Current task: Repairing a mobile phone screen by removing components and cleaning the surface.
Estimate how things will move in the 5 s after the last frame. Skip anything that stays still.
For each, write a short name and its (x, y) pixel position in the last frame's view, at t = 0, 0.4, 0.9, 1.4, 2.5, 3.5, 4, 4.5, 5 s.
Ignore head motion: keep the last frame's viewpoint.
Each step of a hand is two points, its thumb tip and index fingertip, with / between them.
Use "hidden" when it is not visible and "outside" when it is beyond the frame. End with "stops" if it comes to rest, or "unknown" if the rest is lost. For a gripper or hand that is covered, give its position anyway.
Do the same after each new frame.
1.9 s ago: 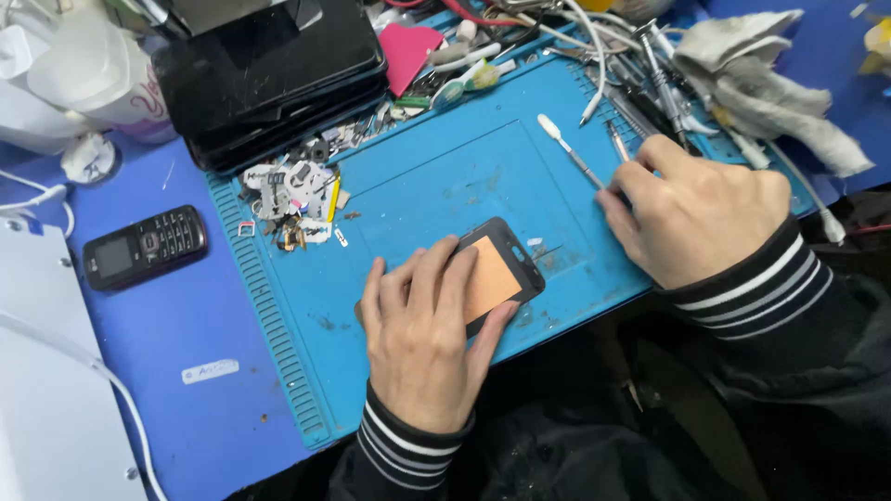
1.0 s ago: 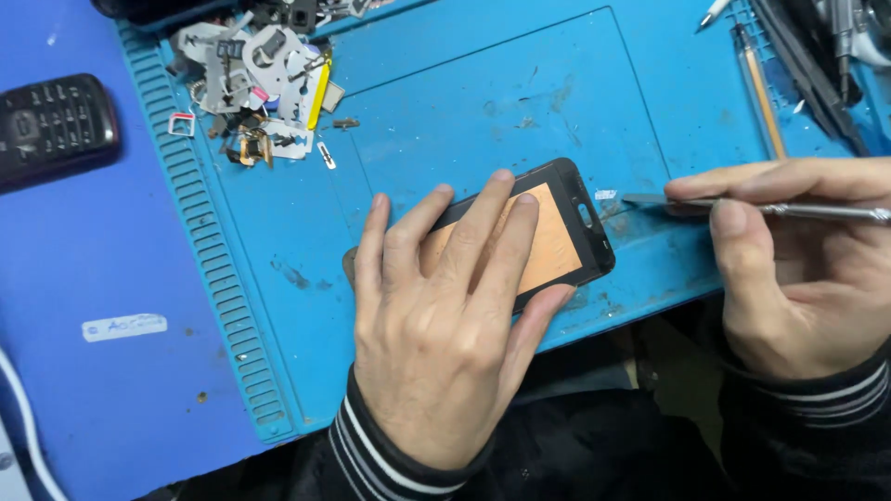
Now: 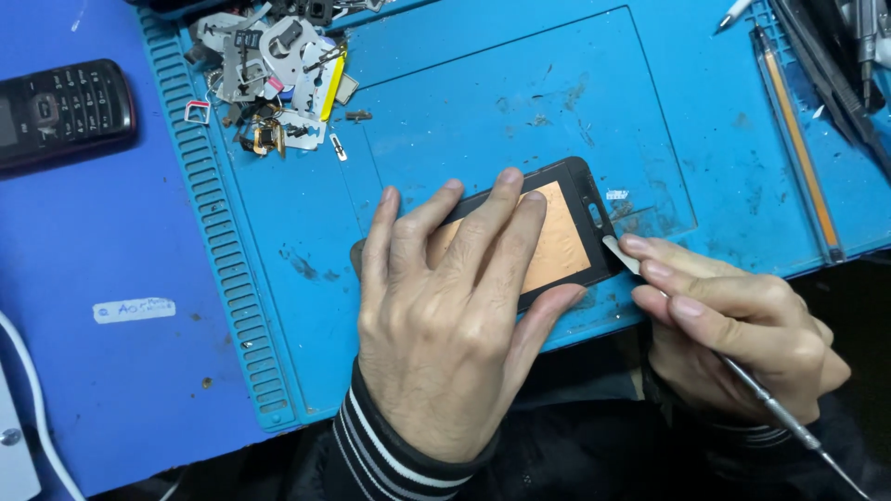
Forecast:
phone screen panel with copper backing: (486, 259) (490, 259) (491, 261) (495, 264) (499, 288) (511, 275) (517, 275) (522, 262) (526, 264)
metal spatula pry tool: (735, 370) (720, 378) (708, 384) (692, 397) (638, 274) (689, 373) (687, 413) (672, 402) (693, 398)
left hand: (577, 293)/(534, 194) (579, 289)/(539, 198) (578, 288)/(539, 198) (582, 291)/(544, 207) (579, 319)/(546, 233) (577, 313)/(540, 224) (583, 307)/(554, 220) (589, 297)/(561, 214) (584, 297)/(562, 212)
right hand: (637, 311)/(666, 302) (631, 298)/(687, 317) (625, 304)/(673, 319) (619, 297)/(649, 312) (609, 264)/(617, 244) (642, 269)/(655, 309) (623, 294)/(641, 305) (639, 267)/(640, 284) (628, 285)/(648, 296)

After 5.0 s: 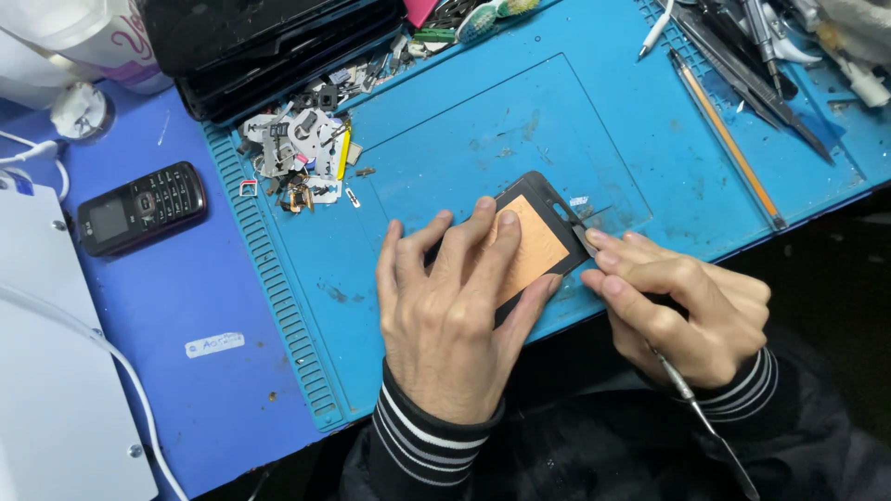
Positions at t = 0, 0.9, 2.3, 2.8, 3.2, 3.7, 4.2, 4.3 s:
phone screen panel with copper backing: (491, 263) (496, 267) (481, 283) (485, 281) (483, 284) stops
metal spatula pry tool: (657, 356) (711, 202) (635, 238) (629, 232) (644, 252) (626, 256) (637, 239) (639, 236)
left hand: (549, 285)/(509, 214) (551, 289)/(508, 218) (556, 302)/(510, 235) (557, 299)/(503, 222) (558, 299)/(498, 224) (563, 297)/(477, 210) (565, 301)/(482, 210) (564, 302)/(490, 212)
right hand: (585, 269)/(598, 273) (681, 202)/(652, 172) (602, 248)/(606, 218) (598, 242)/(606, 209) (599, 230)/(600, 202) (599, 212)/(630, 211) (608, 228)/(620, 211) (608, 227)/(620, 209)

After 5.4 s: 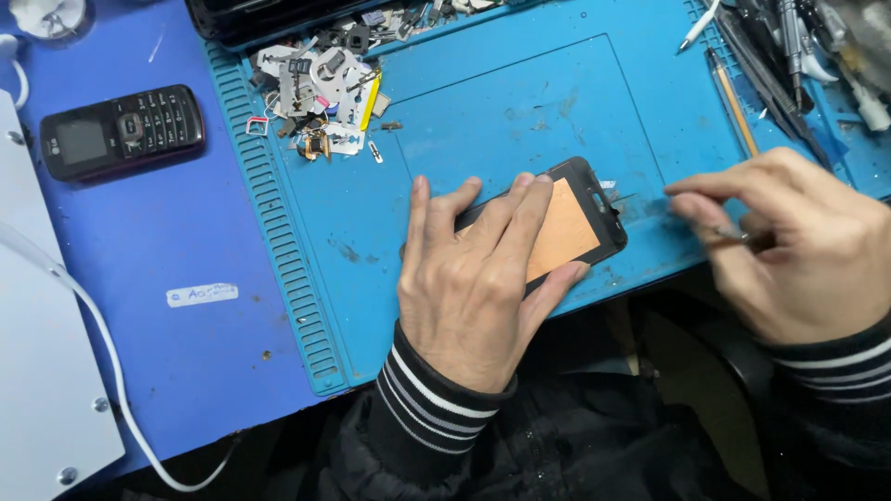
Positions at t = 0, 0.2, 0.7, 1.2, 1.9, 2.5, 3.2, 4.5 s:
phone screen panel with copper backing: (514, 245) (516, 241) (511, 237) (514, 238) (525, 246) (540, 230) (506, 236) (504, 248)
metal spatula pry tool: (759, 239) (712, 245) (685, 244) (683, 237) (843, 168) (824, 294) (730, 326) (710, 321)
left hand: (576, 267)/(540, 176) (582, 264)/(544, 172) (577, 257)/(541, 170) (583, 255)/(543, 171) (589, 271)/(550, 171) (592, 269)/(585, 189) (592, 271)/(556, 204) (587, 281)/(553, 219)
right hand: (689, 201)/(688, 187) (626, 226)/(639, 186) (625, 197)/(647, 199) (628, 212)/(649, 203) (792, 171)/(769, 164) (730, 255)/(740, 257) (678, 334)/(688, 307) (637, 305)/(670, 301)

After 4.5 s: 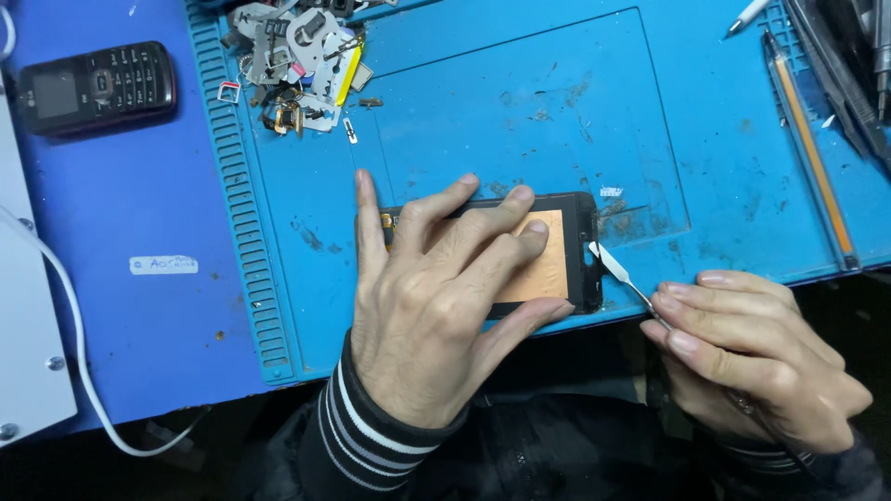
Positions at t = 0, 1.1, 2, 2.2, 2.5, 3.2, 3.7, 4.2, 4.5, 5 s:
phone screen panel with copper backing: (480, 260) (483, 260) (484, 261) (484, 261) (486, 272) (474, 276) (506, 272) (503, 254) (497, 249) (498, 245)
metal spatula pry tool: (717, 374) (712, 368) (702, 369) (698, 362) (677, 351) (649, 291) (725, 378) (728, 363) (725, 364) (738, 370)
left hand: (571, 313)/(542, 234) (569, 313)/(545, 238) (570, 314)/(545, 241) (572, 314)/(550, 240) (558, 325)/(535, 249) (564, 328)/(532, 247) (586, 323)/(561, 246) (585, 307)/(560, 230) (578, 303)/(554, 225) (579, 301)/(556, 223)
right hand: (637, 336)/(674, 343) (634, 316)/(677, 343) (638, 310)/(670, 345) (627, 308)/(665, 336) (627, 340)/(667, 338) (623, 283)/(622, 281) (658, 308)/(696, 347) (663, 326)/(711, 345) (657, 332)/(697, 337) (670, 371)/(699, 344)

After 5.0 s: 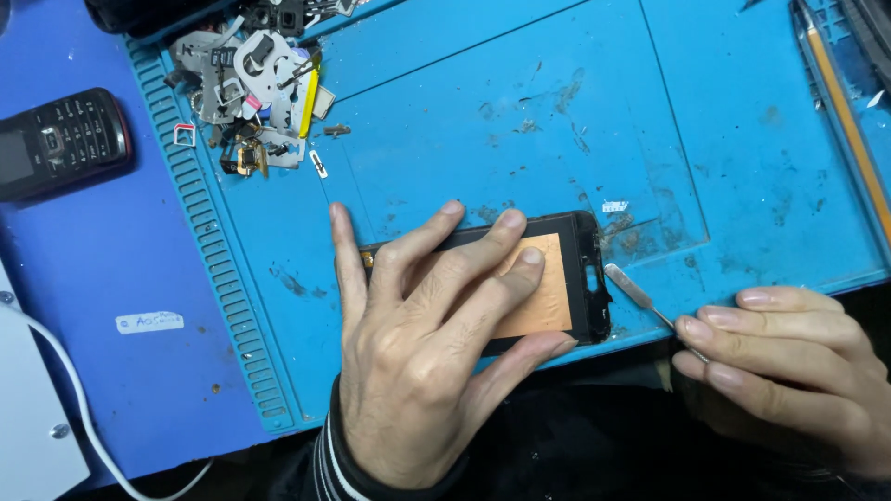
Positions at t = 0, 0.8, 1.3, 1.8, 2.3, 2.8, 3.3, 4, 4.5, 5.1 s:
phone screen panel with copper backing: (480, 292) (477, 302) (476, 301) (476, 308) (474, 303) (474, 303) (474, 306) (471, 306) (478, 313) (444, 337)
metal spatula pry tool: (756, 397) (735, 404) (724, 383) (713, 394) (718, 386) (702, 380) (710, 386) (709, 383) (708, 383) (634, 224)
left hand: (572, 346)/(539, 266) (568, 355)/(534, 268) (569, 355)/(535, 271) (567, 358)/(533, 275) (566, 358)/(532, 283) (561, 358)/(532, 278) (561, 363)/(532, 284) (559, 360)/(531, 280) (561, 366)/(533, 289) (541, 395)/(511, 296)
right hand: (684, 393)/(711, 372) (656, 377)/(693, 375) (640, 342)/(685, 360) (631, 332)/(678, 367) (640, 346)/(690, 365) (632, 330)/(668, 354) (640, 331)/(687, 365) (640, 321)/(691, 356) (641, 317)/(672, 350) (720, 207)/(717, 188)

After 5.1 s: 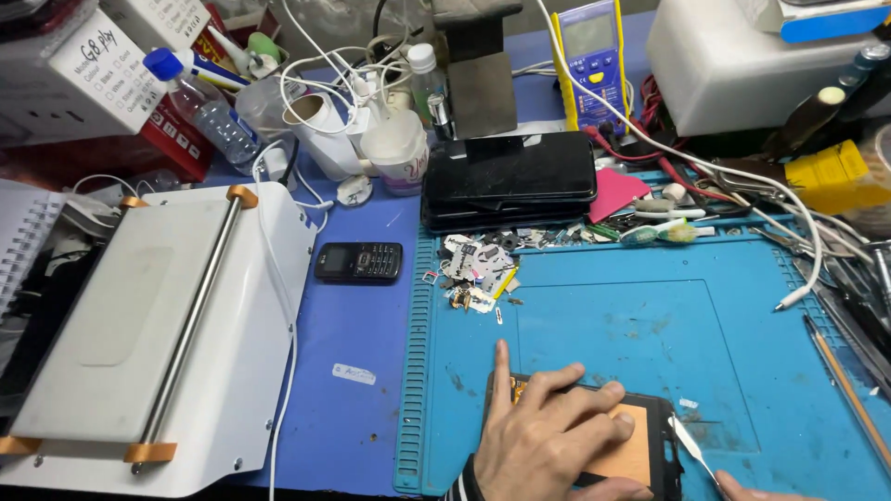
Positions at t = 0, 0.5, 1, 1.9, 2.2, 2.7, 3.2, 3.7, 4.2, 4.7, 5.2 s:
phone screen panel with copper backing: (581, 441) (582, 439) (594, 446) (546, 446) (553, 446) (560, 440) (572, 451) (587, 443) stops
metal spatula pry tool: (724, 491) outside outside outside outside outside outside outside outside outside outside
left hand: (648, 493)/(628, 432) outside/(633, 441) outside/(637, 434) outside/(619, 444) (625, 476)/(624, 450) (627, 471)/(626, 445) (642, 482)/(642, 446) (645, 468)/(648, 455) (649, 475)/(656, 451) (642, 475)/(647, 455) (640, 466)/(646, 473)
right hand: outside/(813, 481) (728, 496)/(718, 472) outside outside outside outside outside outside outside outside outside

